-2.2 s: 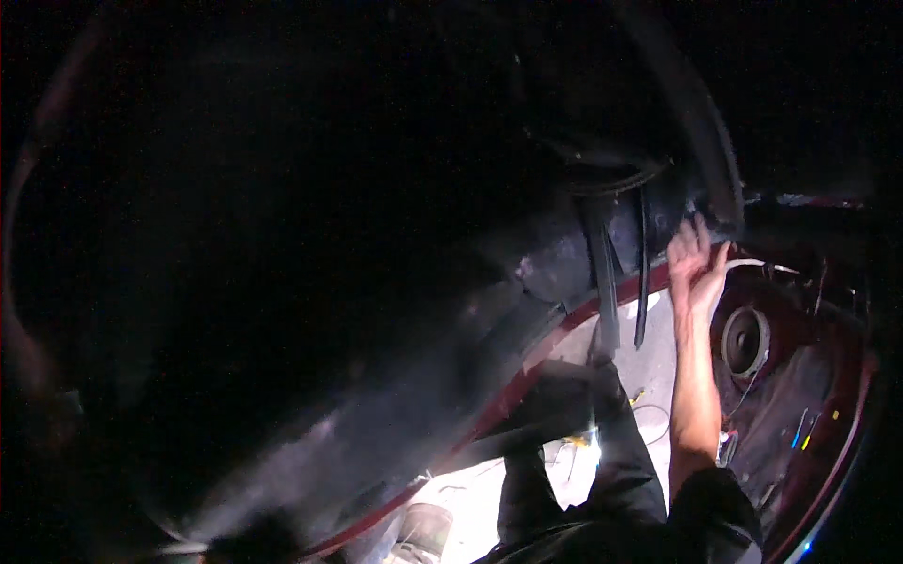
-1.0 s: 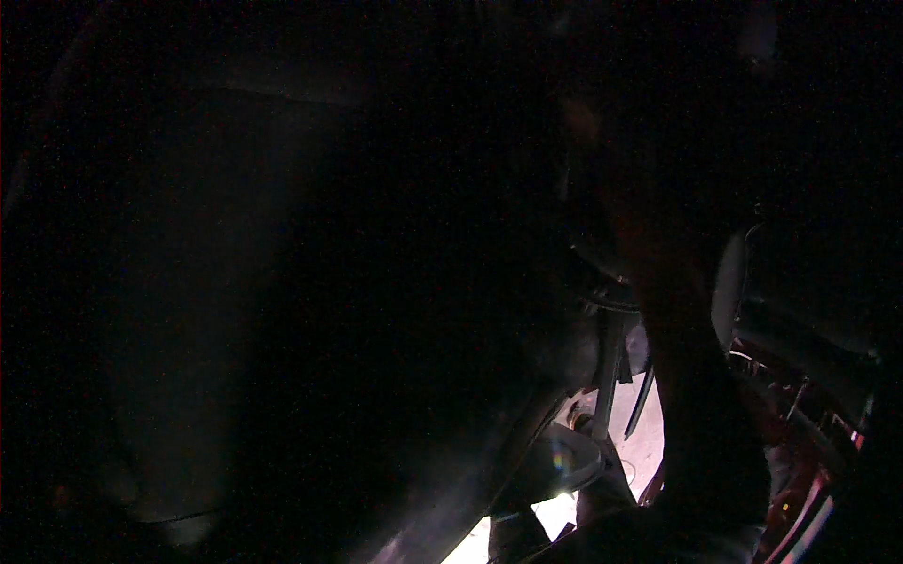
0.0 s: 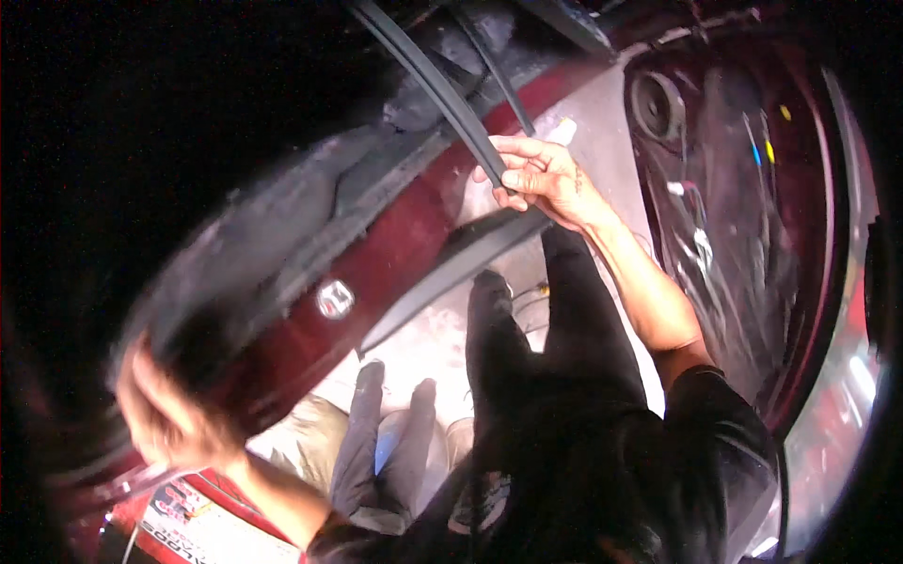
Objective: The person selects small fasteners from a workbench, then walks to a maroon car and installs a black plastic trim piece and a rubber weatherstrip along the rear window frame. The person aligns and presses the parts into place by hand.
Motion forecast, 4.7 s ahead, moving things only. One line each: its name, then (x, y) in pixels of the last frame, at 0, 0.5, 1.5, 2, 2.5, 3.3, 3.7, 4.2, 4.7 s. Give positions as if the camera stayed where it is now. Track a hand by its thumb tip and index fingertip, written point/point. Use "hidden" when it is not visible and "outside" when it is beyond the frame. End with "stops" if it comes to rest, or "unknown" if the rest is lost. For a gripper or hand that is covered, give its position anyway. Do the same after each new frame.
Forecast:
grooved black rubber trim strip: (427, 78) (420, 133) (452, 95) (449, 76) (451, 109) stops
black interior door panel: (567, 23) (567, 23) (567, 23) (567, 23) (567, 23) outside outside outside (187, 65)
left hand: (141, 351)/(140, 331) (544, 265)/(541, 259) (163, 385)/(149, 384) (179, 363)/(164, 367) (183, 378)/(169, 381) outside outside (134, 38)/(124, 19) (247, 98)/(246, 76)
right hand: (510, 178)/(483, 148) (578, 340)/(563, 300) (412, 70)/(411, 48) (395, 71)/(386, 52) (515, 39)/(528, 16) (585, 55)/(576, 55) (577, 107)/(569, 100) (501, 28)/(493, 17) (359, 48)/(349, 48)

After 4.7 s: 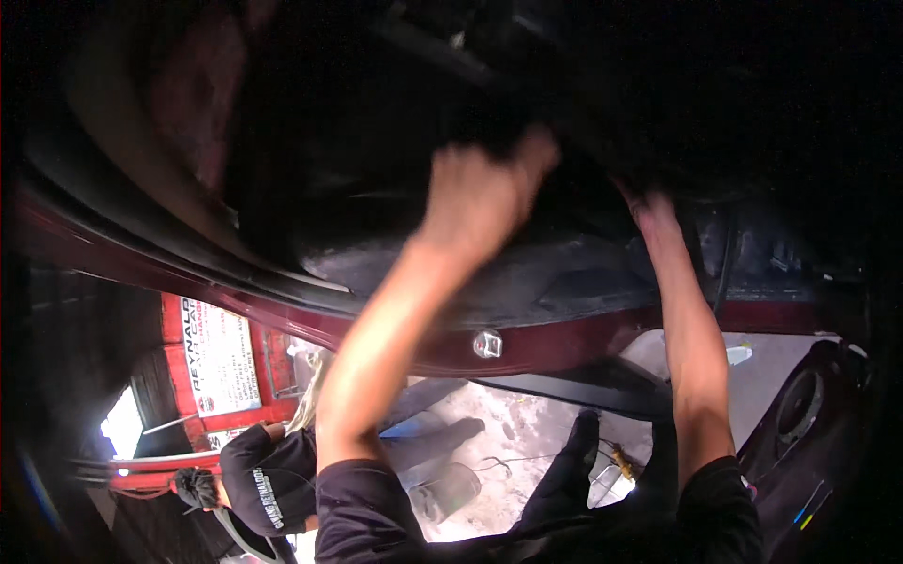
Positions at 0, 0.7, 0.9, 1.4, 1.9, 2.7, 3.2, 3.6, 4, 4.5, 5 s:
long black window weatherstrip: (727, 257) (727, 257) (727, 257) (735, 255) (726, 323) (644, 519) outside outside outside hidden hidden
black interior door panel: (508, 59) (564, 59) (564, 59) (564, 59) (564, 59) (564, 59) (564, 59) (564, 59) hidden hidden hidden
maroon rear car door: (807, 465) (807, 465) (807, 465) (807, 465) (807, 465) (807, 465) (807, 465) outside outside outside outside
left hand: (521, 164)/(531, 146) (448, 235)/(440, 234) (460, 231)/(453, 233) (469, 230)/(460, 234) (489, 227)/(470, 230) (526, 217)/(512, 205) (598, 470)/(598, 469) outside outside unknown
right hand: (646, 160)/(641, 149) (695, 239)/(705, 219) (725, 273)/(739, 259) (717, 288)/(735, 272) (695, 439)/(710, 429) outside (480, 558)/(479, 557) outside outside outside unknown

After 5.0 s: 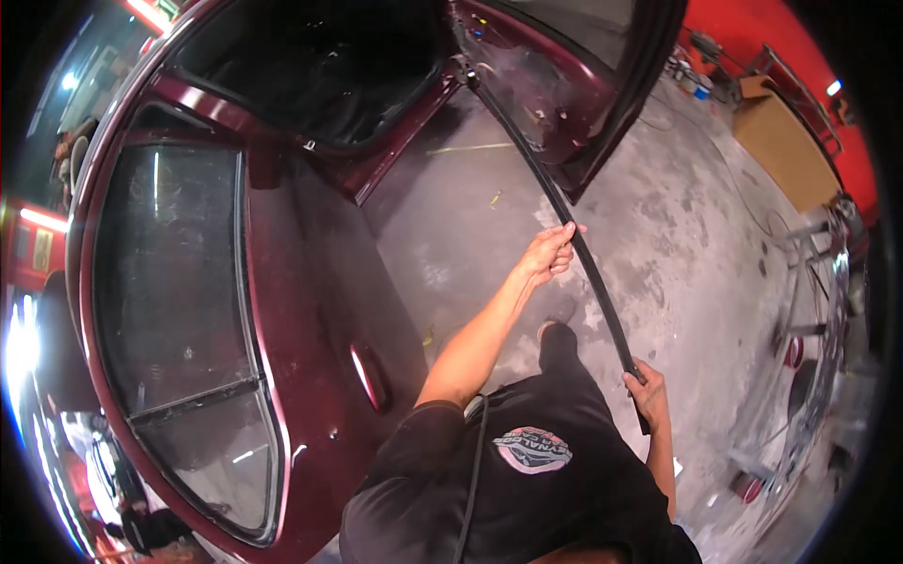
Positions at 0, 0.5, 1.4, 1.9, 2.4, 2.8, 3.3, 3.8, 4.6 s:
long black window weatherstrip: (576, 237) (531, 146) (489, 71) (504, 55) (530, 34) (528, 31) (527, 28) (483, 18) (508, 55)
left hand: (570, 223)/(582, 231) (532, 140)/(536, 146) (487, 63)/(487, 71) (497, 41)/(491, 49) (508, 19)/(507, 27) (508, 21)/(502, 22) (500, 19)/(497, 21) (474, 7)/(484, 10) (472, 44)/(484, 52)
right hand: (627, 374)/(629, 360) (631, 233)/(629, 216) (539, 137)/(548, 136) (542, 103)/(550, 95) (563, 56)/(566, 47) (568, 57)/(573, 49) (569, 65)/(571, 52) (513, 64)/(521, 52) (507, 48)/(513, 47)

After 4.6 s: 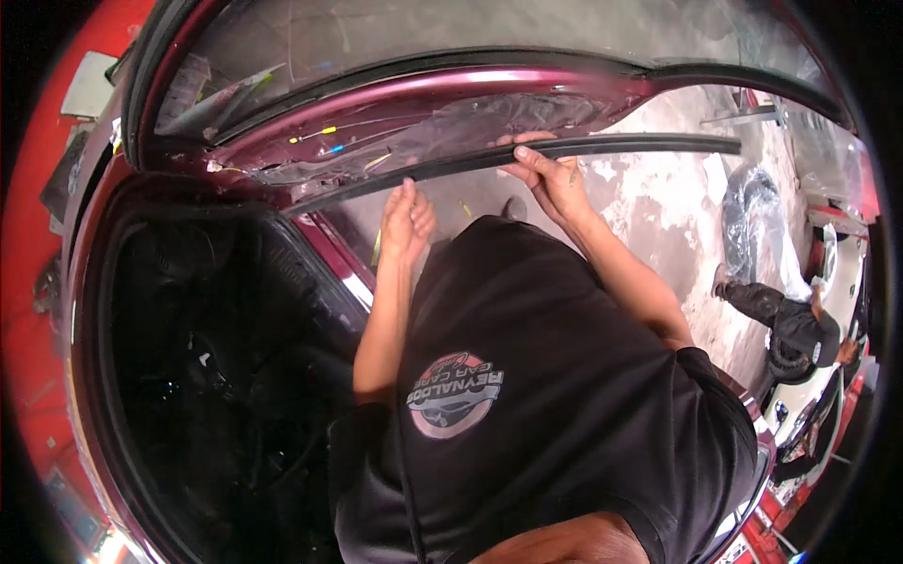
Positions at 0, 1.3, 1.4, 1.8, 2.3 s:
long black window weatherstrip: (515, 152) (458, 54) stops
left hand: (408, 181)/(419, 165) (314, 74)/(326, 91) stops
right hand: (523, 151)/(519, 139) (630, 67)/(632, 68) (630, 66)/(632, 68) (634, 66)/(632, 69) (626, 62)/(627, 74)

